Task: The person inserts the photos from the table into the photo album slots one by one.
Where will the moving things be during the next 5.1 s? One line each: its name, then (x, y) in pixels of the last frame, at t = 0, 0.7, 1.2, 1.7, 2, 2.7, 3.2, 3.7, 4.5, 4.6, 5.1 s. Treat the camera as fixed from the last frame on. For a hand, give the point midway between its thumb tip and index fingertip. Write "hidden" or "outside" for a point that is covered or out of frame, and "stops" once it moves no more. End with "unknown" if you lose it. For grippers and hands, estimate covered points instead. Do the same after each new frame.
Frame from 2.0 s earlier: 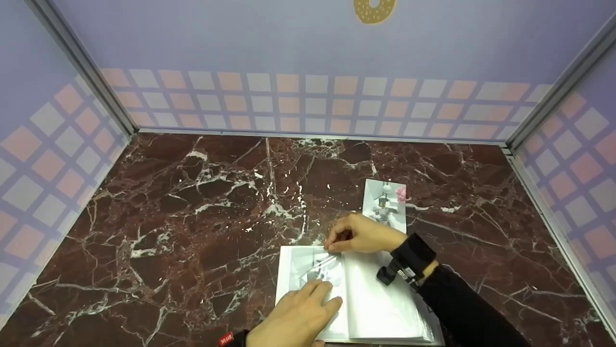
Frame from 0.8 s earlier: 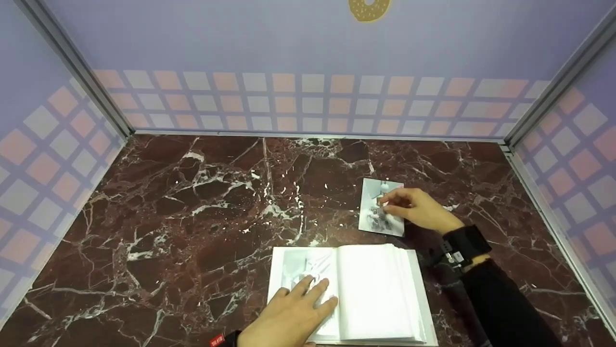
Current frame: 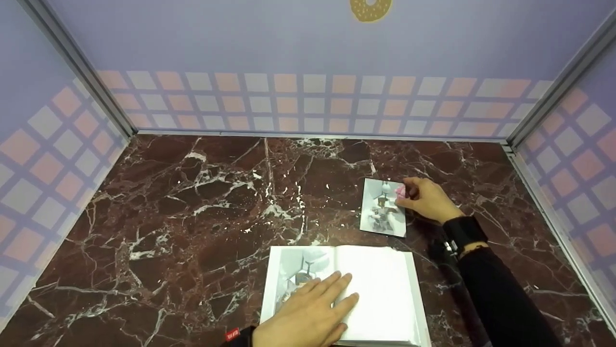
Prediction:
light photo with pink corner: (384, 206) (384, 206) (383, 203) (387, 196) (389, 194) (374, 202) (367, 203) (363, 202) (361, 212) (362, 215) (368, 217)
left hand: (350, 305) (354, 308) (354, 308) (355, 308) (356, 309) (362, 304) stops
right hand: (396, 187) (394, 190) (396, 193) (399, 185) (400, 183) (389, 196) (380, 202) (375, 203) (374, 208) (374, 209) (379, 210)

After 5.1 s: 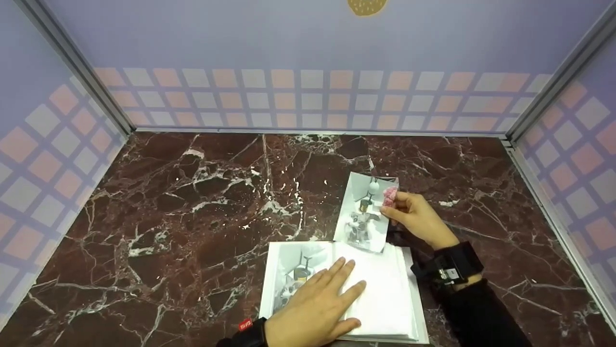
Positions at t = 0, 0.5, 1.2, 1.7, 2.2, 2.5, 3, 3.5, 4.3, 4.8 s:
light photo with pink corner: (366, 212) (368, 212) (369, 214) (368, 214) (368, 214) (368, 214) (365, 217) (364, 219) (361, 230) (362, 237)

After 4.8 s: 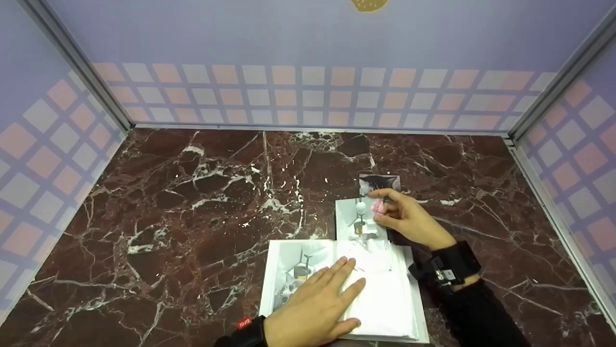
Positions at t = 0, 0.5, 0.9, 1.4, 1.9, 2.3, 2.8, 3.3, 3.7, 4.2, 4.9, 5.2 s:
light photo with pink corner: (363, 235) (361, 242) (362, 248) (362, 249) (362, 257) (363, 260) (363, 264) (364, 265) (364, 269) (363, 276) (364, 281) (364, 283)
right hand: (368, 204) (365, 211) (365, 214) (364, 214) (364, 222) (363, 223) (362, 225) (361, 227) (361, 230) (361, 236) stops

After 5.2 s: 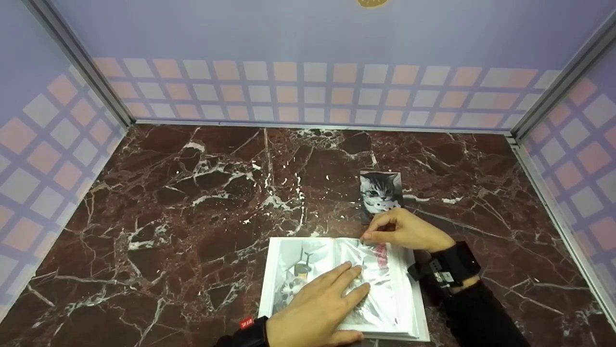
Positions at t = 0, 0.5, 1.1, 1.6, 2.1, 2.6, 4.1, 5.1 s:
left hand: (363, 306) (363, 306) (363, 306) (365, 305) (364, 303) (373, 309) (284, 284) (282, 286)
right hand: (362, 236) (363, 237) (364, 237) (370, 220) (375, 216) (381, 213) (392, 203) (391, 204)

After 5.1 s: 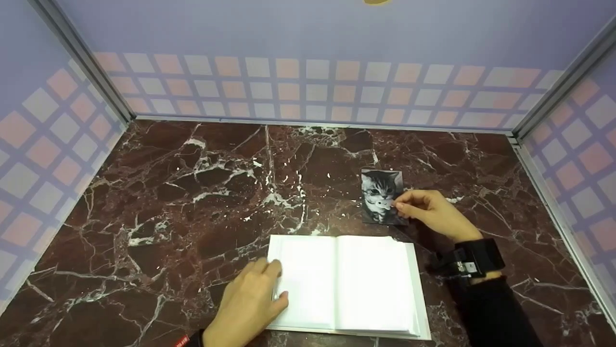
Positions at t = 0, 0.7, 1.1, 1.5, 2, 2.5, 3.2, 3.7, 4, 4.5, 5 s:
white photo album: (345, 284) (348, 285) (355, 286) (361, 288) stops
black-and-white kitten photo: (384, 198) (384, 198) (384, 198) (384, 197) (386, 193) (390, 192) (376, 184) (346, 196) (338, 200) (331, 198) (327, 200)
left hand: (282, 283) (352, 311) (361, 314) (368, 314) (368, 314) (366, 314) (354, 289) (341, 280) (341, 281) unknown
right hand: (392, 202) (398, 185) (395, 177) (390, 180) (393, 188) (402, 190) (390, 186) (361, 200) (354, 206) (347, 205) (340, 207)

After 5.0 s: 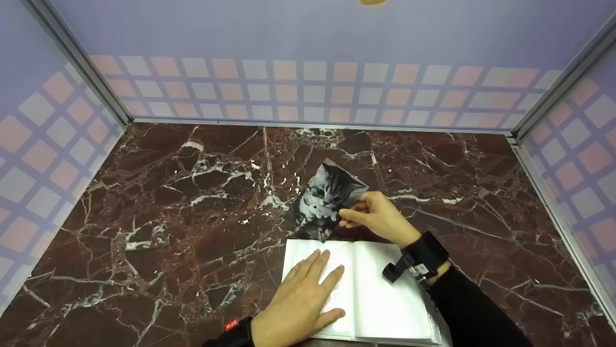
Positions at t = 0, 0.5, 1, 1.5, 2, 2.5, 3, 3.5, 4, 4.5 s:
black-and-white kitten photo: (325, 202) (325, 204) (330, 211) (330, 219) (326, 224) (323, 237) (325, 241) (324, 247) (323, 253) (323, 260)
left hand: (341, 286) (341, 285) (340, 285) (340, 285) (337, 283) (338, 283) (337, 290) (333, 306) stops
right hand: (339, 210) (337, 213) (344, 216) (346, 222) (340, 198) (334, 209) (335, 211) (335, 215) (335, 220) (334, 224)

